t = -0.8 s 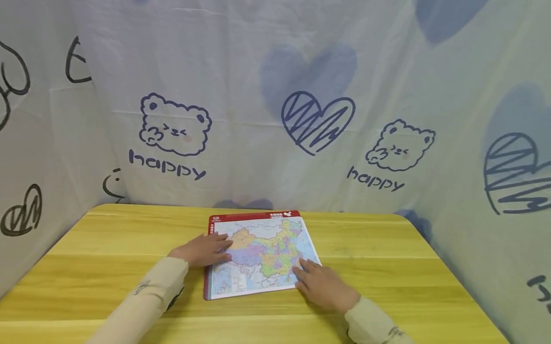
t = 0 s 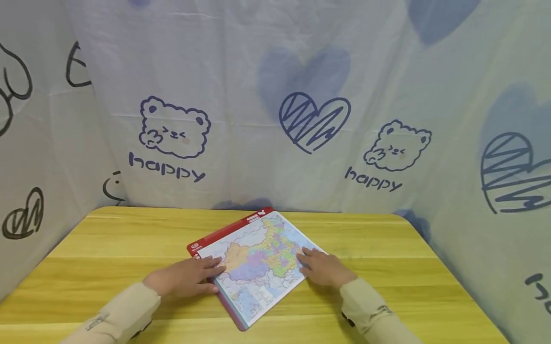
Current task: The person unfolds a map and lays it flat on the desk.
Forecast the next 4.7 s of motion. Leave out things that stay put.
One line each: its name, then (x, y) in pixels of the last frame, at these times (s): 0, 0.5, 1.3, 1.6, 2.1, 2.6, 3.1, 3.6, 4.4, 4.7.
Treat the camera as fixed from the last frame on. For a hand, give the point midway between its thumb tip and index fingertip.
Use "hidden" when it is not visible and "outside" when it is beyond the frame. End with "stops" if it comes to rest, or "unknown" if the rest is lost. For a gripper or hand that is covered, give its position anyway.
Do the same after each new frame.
folding map of China: (257, 263) (255, 263) (255, 261) (249, 259) (242, 252) (241, 250) (241, 250) (242, 250) (245, 249) (247, 246)
left hand: (224, 275) (226, 270) (232, 237) (223, 243) (209, 253) (202, 267) unknown
right hand: (295, 258) (289, 261) (262, 289) (268, 281) (270, 265) (268, 261) (255, 275) (254, 278) (260, 266) (263, 257)

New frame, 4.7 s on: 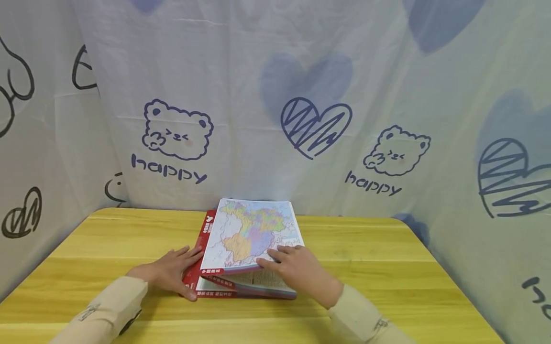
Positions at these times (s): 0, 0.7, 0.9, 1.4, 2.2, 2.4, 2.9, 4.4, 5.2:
folding map of China: (249, 248) (256, 247) (259, 247) (268, 246) (282, 238) (286, 236) (292, 232) (285, 245) (281, 251)
left hand: (203, 269) (203, 269) (204, 269) (203, 269) (199, 271) (195, 271) (188, 269) (152, 263) unknown
right hand: (265, 259) (283, 244) (288, 238) (306, 224) (346, 214) (358, 213) (372, 214) (390, 257) (381, 285)

